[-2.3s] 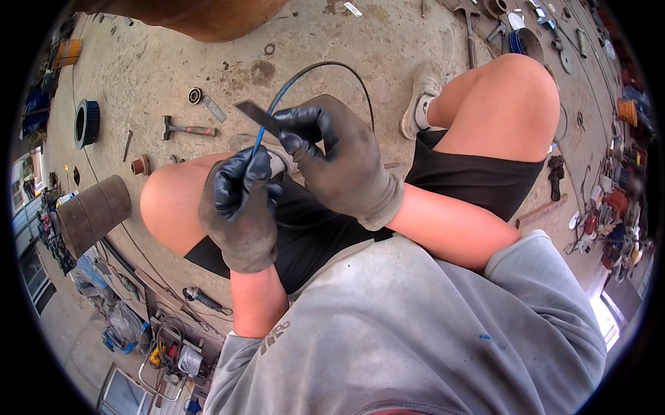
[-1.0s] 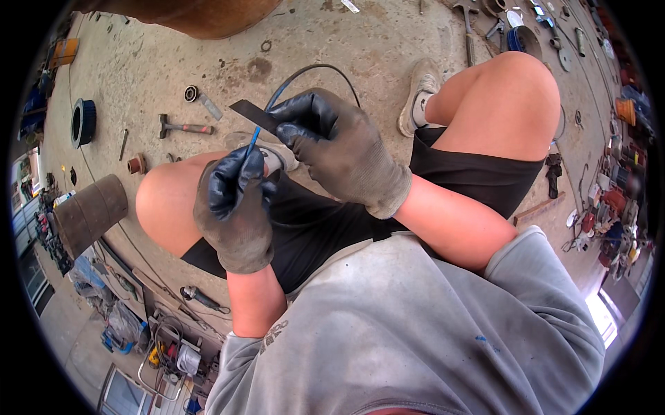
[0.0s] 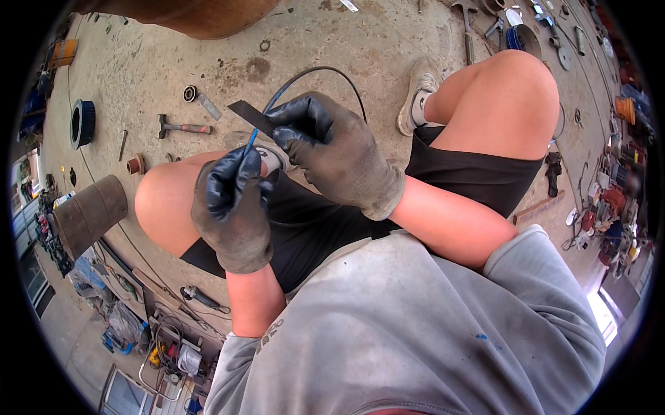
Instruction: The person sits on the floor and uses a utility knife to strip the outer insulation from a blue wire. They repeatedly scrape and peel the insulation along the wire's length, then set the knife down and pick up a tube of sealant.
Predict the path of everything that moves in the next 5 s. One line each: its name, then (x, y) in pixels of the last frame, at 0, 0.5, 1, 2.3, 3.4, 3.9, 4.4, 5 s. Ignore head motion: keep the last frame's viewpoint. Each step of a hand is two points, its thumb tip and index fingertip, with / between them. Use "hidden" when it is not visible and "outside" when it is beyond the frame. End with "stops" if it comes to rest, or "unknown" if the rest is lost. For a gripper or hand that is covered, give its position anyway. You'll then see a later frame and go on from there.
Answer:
snap-off utility knife blade: (255, 117) (258, 117) (251, 124) (254, 117) (265, 106) (264, 102) (246, 117) hidden
thin black loop with blue coating: (281, 90) (280, 93) (275, 91) (276, 91) (280, 85) (278, 87) (263, 87) hidden
left hand: (252, 160)/(245, 155) (253, 157)/(248, 154) (256, 157)/(250, 152) (255, 156)/(253, 150) (248, 154)/(248, 148) (260, 156)/(259, 149) (252, 153)/(252, 140) outside
right hand: (283, 140)/(284, 125) (283, 142)/(284, 130) (282, 138)/(282, 126) (282, 138)/(283, 125) (290, 122)/(289, 113) (289, 124)/(288, 113) (283, 134)/(277, 118) unknown

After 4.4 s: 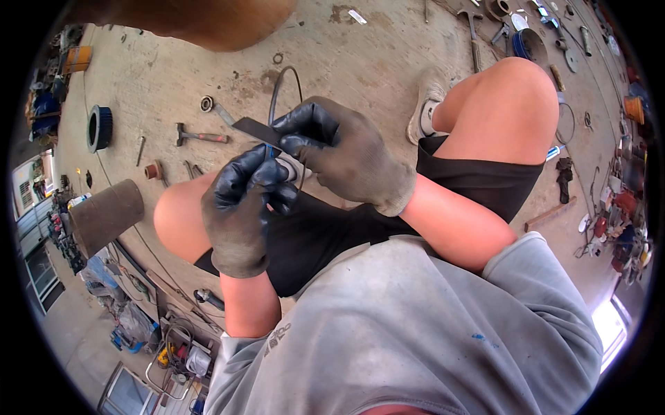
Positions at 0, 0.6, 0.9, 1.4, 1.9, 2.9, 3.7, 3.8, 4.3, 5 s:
snap-off utility knife blade: (259, 132) hidden outside outside (209, 4) outside outside (208, 18) outside outside
thin black loop with blue coating: (273, 104) outside outside outside outside (237, 26) (251, 2) (244, 6) outside (262, 1)
left hand: (264, 164)/(265, 152) (180, 27)/outside (179, 31)/(210, 6) (193, 14)/outside (189, 51)/(219, 22) (198, 62)/(223, 32) (200, 75)/(222, 41) (193, 73)/(220, 42) (202, 60)/(233, 27) (213, 80)/(224, 42)
right hand: (292, 147)/(287, 132) outside outside outside (257, 24)/(256, 7) (268, 18)/outside (266, 27)/(271, 11) (261, 34)/(264, 12) (267, 18)/outside (267, 19)/(277, 3)

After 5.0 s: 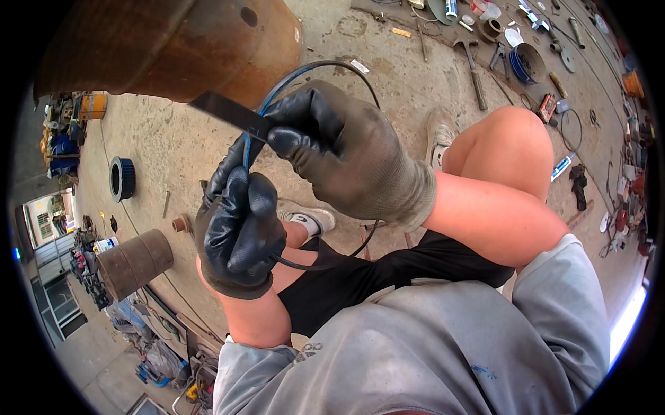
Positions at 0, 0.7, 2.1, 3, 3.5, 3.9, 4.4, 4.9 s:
snap-off utility knife blade: (232, 114) (229, 129) (271, 66) outside outside outside outside outside
thin black loop with blue coating: (266, 102) (260, 108) (253, 155) (320, 133) (319, 69) (326, 84) (357, 97) (363, 112)
left hand: (239, 190)/(240, 141) (227, 184)/(237, 142) (230, 177)/(259, 148) (242, 159)/(220, 134) (460, 356)/(460, 319) (473, 353)/(485, 319) (369, 149)/(314, 135) (338, 158)/(322, 147)
right hand: (275, 147)/(280, 126) (272, 154)/(279, 133) (295, 90)/(281, 109) (363, 27)/(345, 34) outside outside (426, 9)/(394, 11) (443, 49)/(418, 47)

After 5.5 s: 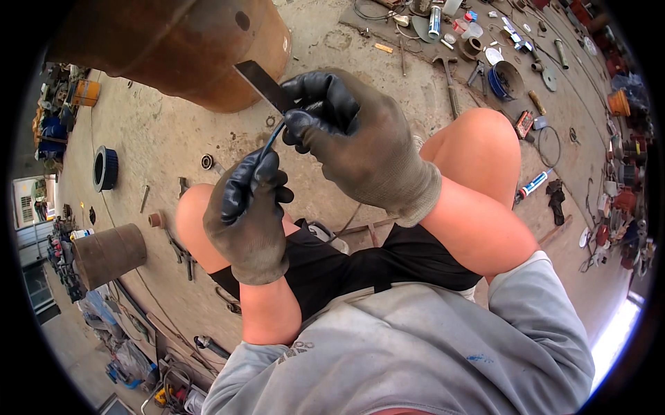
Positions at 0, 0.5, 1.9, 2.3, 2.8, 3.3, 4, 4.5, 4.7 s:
snap-off utility knife blade: (264, 87) (261, 96) (264, 95) (253, 110) (256, 105) (256, 109) (251, 112) (250, 116) (254, 109)
thin black loop with blue coating: (273, 136) (271, 140) (270, 140) (268, 147) stops
right hand: (297, 122)/(295, 103) (294, 132)/(285, 99) (297, 130)/(288, 96) (291, 143)/(280, 109) (291, 141)/(284, 104) (289, 145)/(281, 110) (284, 145)/(275, 113) (285, 150)/(276, 112) (287, 150)/(280, 111)

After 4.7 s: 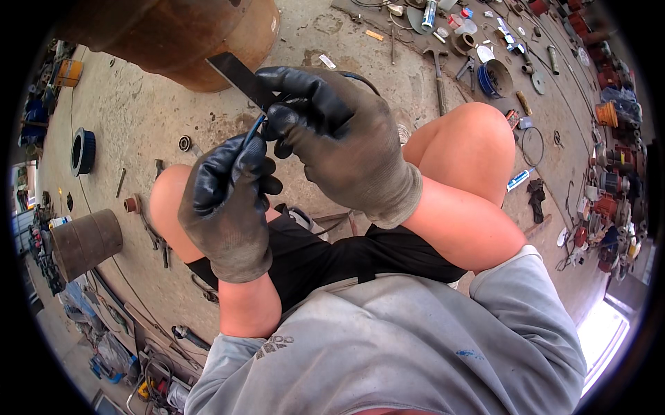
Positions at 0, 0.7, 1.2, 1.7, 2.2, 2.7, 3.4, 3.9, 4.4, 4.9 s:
snap-off utility knife blade: (242, 81) (223, 106) (264, 46) (292, 25) (234, 87) (229, 95) (220, 111) (217, 127) (214, 153) (242, 49)
thin black loop with blue coating: (255, 128) (252, 136) (256, 109) (271, 110) (248, 125) (249, 130) (248, 136) (249, 140) (290, 96) (249, 126)
left hand: (251, 148)/(247, 139) (251, 151)/(247, 142) (241, 153)/(247, 144) (260, 153)/(268, 143) (229, 159)/(248, 142) (236, 155)/(249, 142) (234, 158)/(247, 146) (235, 161)/(249, 147) (242, 163)/(254, 150) (225, 159)/(254, 143)
right hand: (276, 128)/(271, 84) (272, 138)/(256, 103) (293, 76)/(281, 58) (309, 50)/(295, 32) (272, 117)/(268, 87) (270, 122)/(262, 96) (266, 133)/(253, 106) (265, 143)/(253, 124) (257, 160)/(247, 143) (288, 78)/(273, 62)

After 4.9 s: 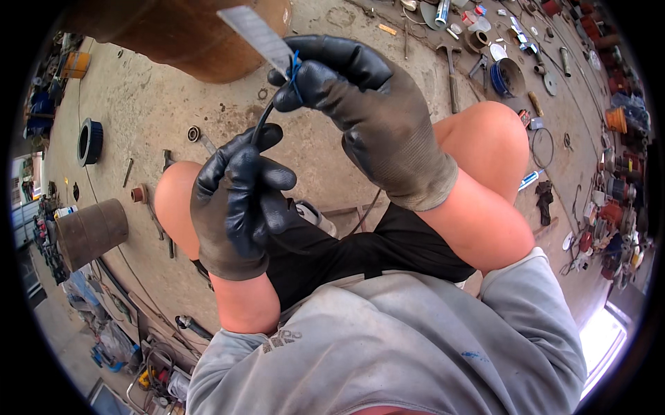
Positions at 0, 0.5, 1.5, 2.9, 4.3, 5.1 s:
snap-off utility knife blade: (258, 37) outside (289, 53) (282, 53) (256, 67) (250, 72)
thin black loop with blue coating: (263, 117) (292, 78) (271, 81) (274, 102) (272, 111) (267, 111)
left hand: (237, 151)/(268, 135) (270, 139)/(258, 112) (250, 114)/(264, 91) (248, 133)/(273, 105) (261, 141)/(256, 121) (254, 145)/(251, 125)
right hand: (307, 68)/(290, 52) outside (316, 74)/(309, 71) (303, 84)/(301, 74) (289, 97)/(294, 83) (288, 104)/(293, 86)

